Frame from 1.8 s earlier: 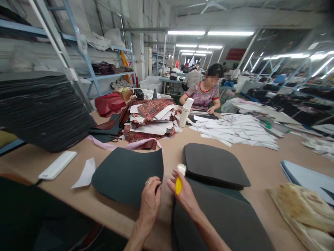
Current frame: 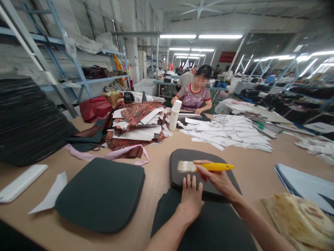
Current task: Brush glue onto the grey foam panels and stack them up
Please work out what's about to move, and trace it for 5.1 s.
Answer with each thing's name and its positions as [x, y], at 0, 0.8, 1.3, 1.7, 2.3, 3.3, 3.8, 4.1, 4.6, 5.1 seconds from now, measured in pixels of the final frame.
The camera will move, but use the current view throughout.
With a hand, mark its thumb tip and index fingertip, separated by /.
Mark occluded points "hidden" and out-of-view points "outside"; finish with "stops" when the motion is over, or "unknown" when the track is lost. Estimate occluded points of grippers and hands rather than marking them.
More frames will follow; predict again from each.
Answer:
yellow-handled glue brush: [205, 167] [184, 154] [188, 139] [192, 139] [243, 151] [276, 213] [239, 192] [201, 181] [195, 181] [275, 205]
left hand: [207, 202]/[202, 183] [202, 197]/[200, 182] [202, 197]/[201, 182] [204, 196]/[201, 181] [201, 196]/[201, 181] [201, 194]/[203, 182] [172, 166]/[178, 160] [171, 168]/[176, 159] stops
right hand: [197, 165]/[193, 163] [178, 155]/[178, 157] [184, 137]/[186, 142] [188, 138]/[189, 142] [235, 148]/[237, 154] [264, 203]/[262, 200] [232, 184]/[231, 194] [194, 175]/[194, 180] [190, 178]/[191, 182] [260, 197]/[263, 204]

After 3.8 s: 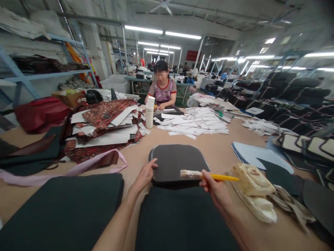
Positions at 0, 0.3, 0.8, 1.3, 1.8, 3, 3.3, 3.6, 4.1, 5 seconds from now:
yellow-handled glue brush: [209, 176] [178, 175] [173, 177] [234, 179] [214, 173] [247, 167] [253, 166] [322, 213] outside [298, 250]
grey foam panel: [179, 162] [179, 162] [179, 162] [179, 162] [180, 161] [183, 148] [188, 164] [206, 168] [278, 165] [215, 226]
left hand: [151, 167]/[157, 160] [150, 170]/[155, 159] [150, 170]/[156, 160] [151, 170]/[157, 160] [151, 169]/[157, 160] [176, 154]/[179, 155] [173, 164]/[178, 165] [148, 185]/[120, 153] outside/[195, 250] outside/[148, 233]
right hand: [203, 171]/[203, 180] [171, 172]/[172, 176] [168, 175]/[169, 179] [224, 175]/[227, 180] [210, 172]/[210, 175] [230, 172]/[234, 158] [230, 172]/[235, 156] [271, 208]/[281, 200] outside unknown

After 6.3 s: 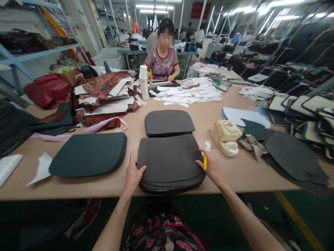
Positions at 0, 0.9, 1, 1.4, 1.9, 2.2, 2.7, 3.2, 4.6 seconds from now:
yellow-handled glue brush: [206, 156] [206, 155] [206, 155] [206, 156] [198, 163] [197, 165] [197, 166] [196, 172] [204, 158]
grey foam panel: [170, 158] [169, 158] [170, 158] [170, 157] [168, 161] [168, 161] [167, 160] [168, 165] [168, 156]
left hand: [145, 165]/[132, 151] [145, 165]/[134, 151] [145, 165]/[134, 151] [145, 165]/[134, 151] [144, 168]/[135, 152] [144, 168]/[134, 152] [143, 168]/[151, 161] [161, 159]/[167, 154] [183, 148]/[187, 144]
right hand: [198, 160]/[199, 150] [199, 160]/[199, 150] [199, 160]/[199, 150] [199, 161]/[199, 151] [191, 168]/[191, 160] [188, 171]/[189, 163] [189, 171]/[189, 164] [189, 175]/[187, 168] [198, 158]/[197, 154]

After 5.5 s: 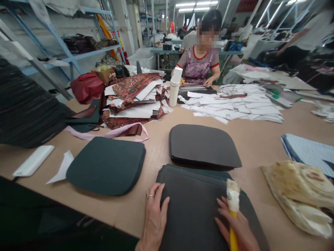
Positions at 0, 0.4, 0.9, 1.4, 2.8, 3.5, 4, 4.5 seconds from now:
yellow-handled glue brush: [233, 218] [229, 214] [227, 211] [227, 211] [253, 208] [232, 204] [232, 205] [229, 201]
grey foam panel: [201, 213] [196, 209] [191, 206] [192, 205] [203, 225] stops
left hand: [163, 197]/[165, 185] [159, 196]/[162, 186] [157, 190]/[161, 186] [157, 189]/[163, 184] [185, 192]/[190, 180] [179, 194]/[179, 180] [186, 195]/[185, 177] [123, 183]/[123, 175]
right hand: [220, 220]/[218, 212] [213, 218]/[214, 210] [214, 220]/[213, 210] [214, 219]/[213, 209] [242, 206]/[239, 196] [220, 203]/[222, 195] [220, 203]/[221, 195] [218, 203]/[219, 195]

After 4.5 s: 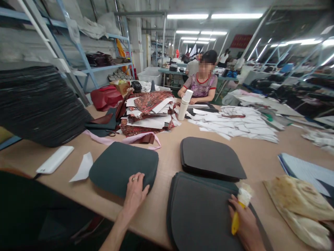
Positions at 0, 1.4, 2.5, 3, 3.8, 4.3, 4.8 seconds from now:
yellow-handled glue brush: [240, 208] [210, 179] outside outside outside outside outside
dark green panel: [124, 168] [169, 192] [222, 209] stops
left hand: [145, 183]/[145, 176] [148, 212]/[161, 213] [208, 179]/[207, 166] [206, 171]/[202, 159] [206, 170]/[201, 159] stops
right hand: [230, 210]/[230, 203] [199, 180]/[201, 166] outside/[325, 204] outside unknown

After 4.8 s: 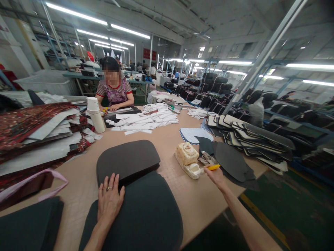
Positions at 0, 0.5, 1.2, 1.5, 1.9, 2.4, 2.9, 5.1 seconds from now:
yellow-handled glue brush: [208, 169] [212, 171] [212, 176] [206, 180] [211, 177] [212, 180] [207, 182] [103, 163]
left hand: [120, 187]/[117, 176] [120, 187]/[117, 176] [120, 187]/[117, 176] [121, 186]/[117, 176] [121, 187]/[117, 176] [121, 187]/[118, 176] [121, 187]/[117, 176] [125, 189]/[127, 180]
right hand: [206, 168]/[205, 169] [208, 170]/[207, 168] [208, 174]/[207, 171] [204, 180]/[201, 176] [207, 178]/[205, 174] [207, 179]/[205, 176] [204, 181]/[200, 177] [93, 168]/[98, 167]

